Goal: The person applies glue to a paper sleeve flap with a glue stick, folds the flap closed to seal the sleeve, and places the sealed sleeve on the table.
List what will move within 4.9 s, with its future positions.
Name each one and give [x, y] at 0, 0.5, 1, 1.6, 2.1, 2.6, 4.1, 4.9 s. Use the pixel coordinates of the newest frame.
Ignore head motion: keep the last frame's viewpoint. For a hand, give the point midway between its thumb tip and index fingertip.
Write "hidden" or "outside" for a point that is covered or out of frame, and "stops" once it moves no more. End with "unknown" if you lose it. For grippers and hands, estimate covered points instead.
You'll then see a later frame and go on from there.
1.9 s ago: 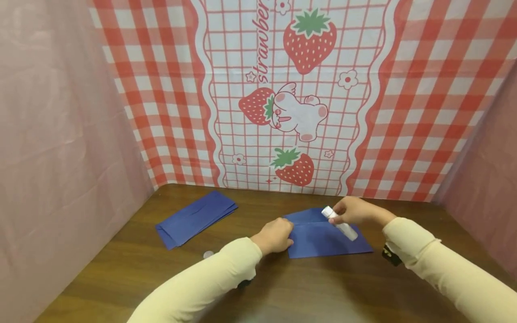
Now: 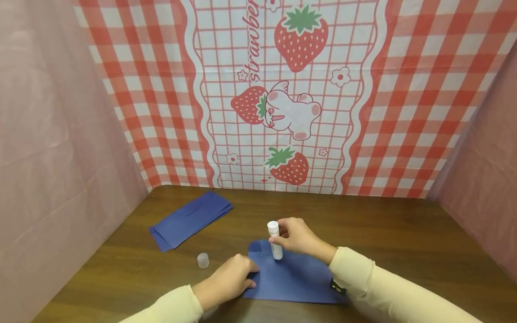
white glue stick: [275, 240] [261, 242] [260, 242] [255, 241] [261, 241] [274, 240] [314, 240] [326, 240]
right hand: [277, 236] [264, 240] [261, 241] [256, 239] [261, 240] [275, 239] [314, 240] [325, 239]

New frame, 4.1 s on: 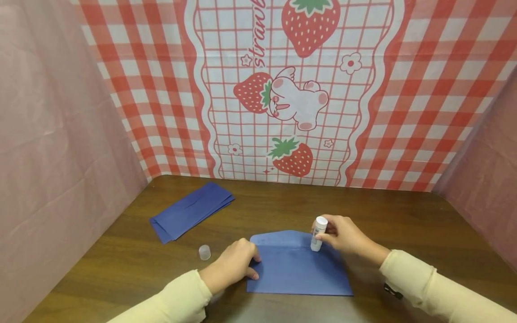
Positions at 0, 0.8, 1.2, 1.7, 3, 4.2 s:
white glue stick: [318, 233] [330, 233] [315, 226] [272, 230] [265, 236] [295, 238]
right hand: [318, 233] [329, 232] [314, 225] [274, 229] [267, 235] [295, 236]

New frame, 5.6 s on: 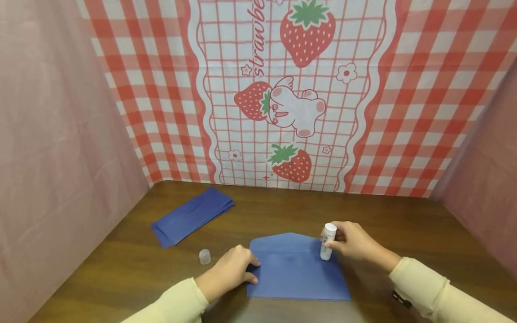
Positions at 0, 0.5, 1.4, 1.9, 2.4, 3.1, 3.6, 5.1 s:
white glue stick: [328, 241] [331, 242] [263, 242] [258, 244] [267, 245] [286, 246] [299, 246] [298, 237]
left hand: [264, 272] [261, 280] stops
right hand: [326, 241] [328, 240] [265, 241] [260, 244] [269, 244] [286, 246] [298, 246] [296, 235]

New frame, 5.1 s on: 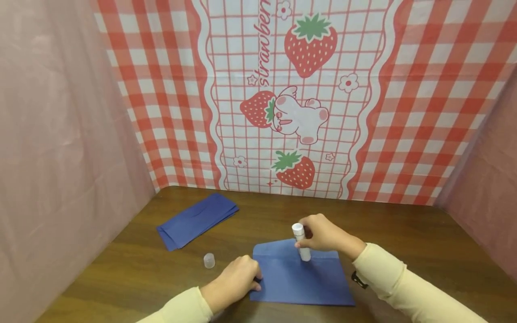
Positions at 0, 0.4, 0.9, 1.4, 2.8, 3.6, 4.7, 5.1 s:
white glue stick: [302, 242] [268, 245] [269, 243] [289, 245] [331, 245] [317, 229] [318, 254] [316, 259]
right hand: [300, 240] [270, 243] [272, 242] [290, 244] [330, 243] [314, 225] [311, 247] [311, 256]

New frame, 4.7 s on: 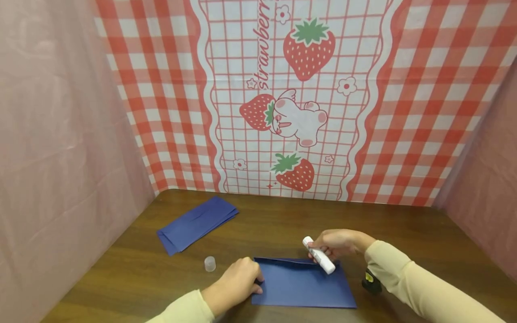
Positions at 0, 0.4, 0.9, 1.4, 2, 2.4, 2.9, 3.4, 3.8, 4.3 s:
white glue stick: [319, 256] [316, 261] [316, 262] [316, 263] [301, 262] [301, 262] [311, 261] [317, 261] [317, 261] [327, 256]
left hand: [268, 286] [267, 284] [284, 260] [284, 261] [284, 261] [293, 260] [294, 262] [288, 256] [273, 256] [273, 258]
right hand: [311, 249] [312, 258] [313, 259] [312, 257] [298, 256] [299, 256] [307, 255] [313, 256] [313, 255] [323, 249]

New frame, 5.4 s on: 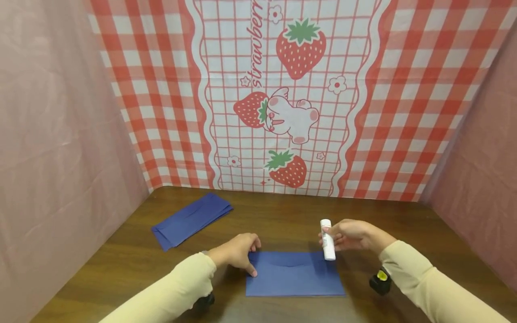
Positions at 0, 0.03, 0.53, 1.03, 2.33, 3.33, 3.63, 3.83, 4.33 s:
blue paper envelope: [294, 273] [293, 272] [285, 260] [260, 225] stops
white glue stick: [328, 240] [328, 239] [341, 237] [346, 237] [312, 235] [283, 241] stops
left hand: [263, 260] [263, 260] [257, 246] [241, 219] [281, 225] [284, 243] stops
right hand: [324, 233] [325, 233] [337, 230] [343, 228] [315, 230] [303, 234] [303, 235] [302, 237] [302, 241]

